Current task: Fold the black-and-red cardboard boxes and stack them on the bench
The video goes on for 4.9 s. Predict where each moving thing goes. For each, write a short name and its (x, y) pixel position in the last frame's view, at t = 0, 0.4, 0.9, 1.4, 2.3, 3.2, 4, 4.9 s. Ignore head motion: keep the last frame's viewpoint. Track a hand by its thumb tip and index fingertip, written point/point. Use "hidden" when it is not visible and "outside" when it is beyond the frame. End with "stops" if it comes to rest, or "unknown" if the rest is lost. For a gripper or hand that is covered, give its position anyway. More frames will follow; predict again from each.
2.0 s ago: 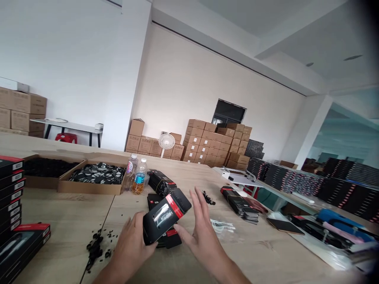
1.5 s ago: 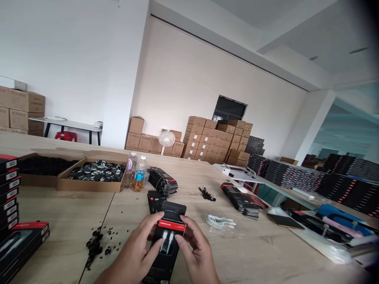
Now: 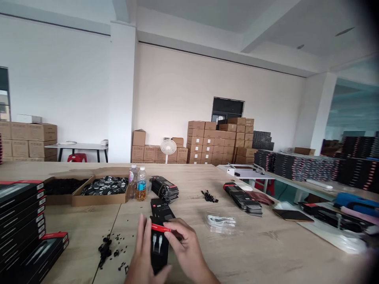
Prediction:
black-and-red cardboard box: (158, 246) (85, 232) (47, 254) (74, 224) stops
black-and-red cardboard box: (162, 211) (162, 211) (169, 218) (154, 207) (141, 193) (141, 198) (137, 237) (149, 231)
left hand: (160, 257)/(148, 220) (87, 246)/(92, 210) (40, 255)/(61, 227) (150, 217)/(155, 219) (133, 215)/(137, 213) (142, 217)/(145, 223) (142, 226)/(146, 235) unknown
right hand: (165, 233)/(160, 228) (165, 211)/(167, 205) (175, 215)/(173, 212) (164, 203)/(159, 205) (140, 223)/(140, 228) (148, 212)/(149, 210) (147, 215)/(149, 210) (153, 210)/(150, 210)

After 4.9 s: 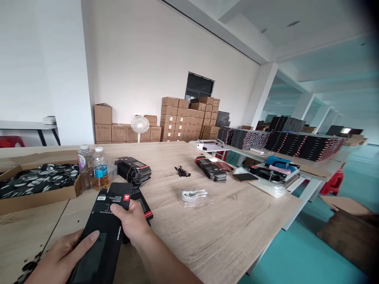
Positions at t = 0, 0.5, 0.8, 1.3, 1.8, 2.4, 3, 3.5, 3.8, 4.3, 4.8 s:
black-and-red cardboard box: (104, 237) (82, 258) (83, 260) (82, 267) (90, 267) (87, 266) (112, 246) (128, 243) (121, 224) (121, 218) (116, 205)
white cable in clear tray: (194, 195) (194, 195) (194, 195) (194, 195) (194, 195) (194, 195) (194, 195) (194, 195) (192, 195) (173, 191) (110, 208)
right hand: (108, 206)/(107, 204) (96, 220)/(104, 204) (100, 215)/(104, 203) (106, 211)/(107, 208) (106, 214)/(113, 218) (106, 209)/(102, 217) (102, 235)/(99, 216) (158, 211)/(154, 196) (208, 207)/(194, 187) (186, 201)/(175, 181) (123, 219)/(133, 179)

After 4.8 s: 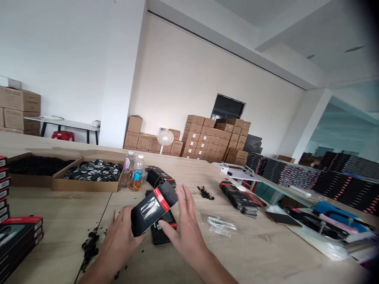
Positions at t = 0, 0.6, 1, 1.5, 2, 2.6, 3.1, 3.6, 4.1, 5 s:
black-and-red cardboard box: (153, 208) (157, 243) (161, 262) outside outside (146, 264) (11, 241) outside outside outside
black-and-red cardboard box: (165, 225) (165, 225) (165, 225) (165, 225) (165, 225) (165, 225) (161, 212) (171, 217) (151, 204) (126, 184)
white cable in clear tray: (150, 209) (155, 245) outside hidden hidden hidden hidden hidden hidden hidden
left hand: (139, 231)/(138, 210) (148, 238)/(154, 214) (148, 242)/(154, 238) (159, 258)/(162, 260) (161, 247)/(170, 252) (138, 271)/(141, 233) (5, 244)/(31, 213) outside/(8, 231) (138, 222)/(140, 222) (125, 212)/(127, 206)
right hand: (164, 221)/(176, 189) (172, 235)/(171, 217) (175, 250)/(171, 239) (177, 266)/(178, 258) (177, 253)/(173, 253) (159, 233)/(153, 222) (165, 213)/(166, 207) (175, 209)/(171, 211) (160, 207)/(156, 206) (125, 243)/(120, 246)

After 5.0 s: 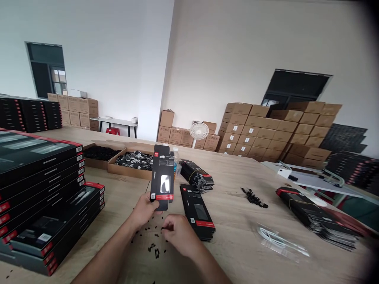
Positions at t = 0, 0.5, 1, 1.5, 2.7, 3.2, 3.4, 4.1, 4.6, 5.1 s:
black-and-red cardboard box: (163, 177) (165, 176) (182, 185) (190, 190) (166, 237) (171, 236) (181, 235) (168, 234) (164, 238) (164, 246)
left hand: (163, 203)/(164, 198) (164, 205)/(166, 203) (171, 210)/(172, 216) (175, 214)/(176, 221) (175, 212)/(182, 222) (173, 206)/(190, 229) (184, 215)/(185, 222) (171, 201)/(163, 188) (169, 201)/(169, 197) (172, 210)/(177, 207)
right hand: (163, 232)/(159, 233) (171, 232)/(168, 231) (176, 211)/(172, 215) (178, 213)/(175, 217) (188, 201)/(186, 198) (190, 206)/(180, 212) (190, 200)/(184, 199) (178, 205)/(180, 193) (178, 203)/(176, 204) (181, 206)/(181, 204)

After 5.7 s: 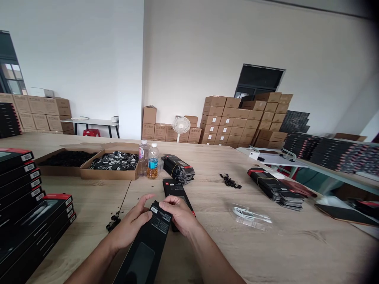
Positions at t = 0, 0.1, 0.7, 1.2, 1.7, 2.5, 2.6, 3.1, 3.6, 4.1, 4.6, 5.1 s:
black-and-red cardboard box: (146, 248) (146, 248) (147, 246) (151, 231) (152, 200) (174, 213) (170, 210) (168, 211) (165, 201) (163, 229) (158, 239) (166, 270)
white cable in clear tray: (252, 217) (252, 217) (252, 217) (252, 217) (252, 217) (258, 222) (252, 216) (200, 205) (165, 201) (169, 226) (165, 233) (169, 245)
left hand: (151, 211)/(155, 196) (152, 211)/(156, 197) (153, 209)/(157, 197) (140, 193)/(140, 187) (137, 200)/(135, 183) (147, 226)/(159, 200) (146, 223)/(157, 197) (144, 223)/(155, 199) (160, 222)/(155, 197) (159, 221)/(165, 201) (156, 218)/(165, 213) (160, 220)/(166, 219)
right hand: (160, 202)/(163, 205) (159, 201)/(163, 206) (161, 198)/(162, 205) (156, 202)/(158, 184) (173, 221)/(167, 188) (273, 239)/(256, 214) (267, 232)/(253, 212) (223, 214)/(208, 188) (177, 205)/(197, 176) (184, 216)/(175, 210) (186, 220)/(180, 215) (181, 223)/(177, 219)

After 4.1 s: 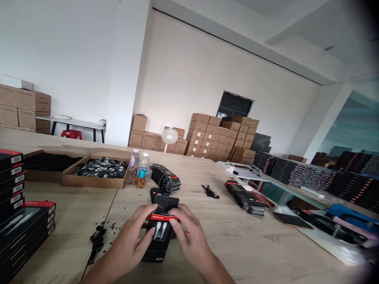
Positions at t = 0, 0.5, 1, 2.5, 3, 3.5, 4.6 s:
black-and-red cardboard box: (159, 229) (156, 237) (165, 256) (26, 206) (8, 231) (23, 225) (8, 234)
black-and-red cardboard box: (156, 193) (156, 193) (156, 193) (156, 193) (175, 211) (180, 210) (163, 192)
white cable in clear tray: (160, 230) (157, 236) (163, 245) hidden hidden hidden hidden
left hand: (150, 226)/(156, 207) (148, 223)/(156, 218) (154, 223)/(158, 223) (26, 227)/(40, 190) outside/(27, 208) (70, 197)/(72, 189) (158, 221)/(161, 214)
right hand: (173, 220)/(165, 215) (175, 223)/(170, 220) (171, 226)/(168, 222) (171, 207)/(176, 200) (177, 208)/(175, 205) (182, 204)/(179, 209) (167, 207)/(164, 214)

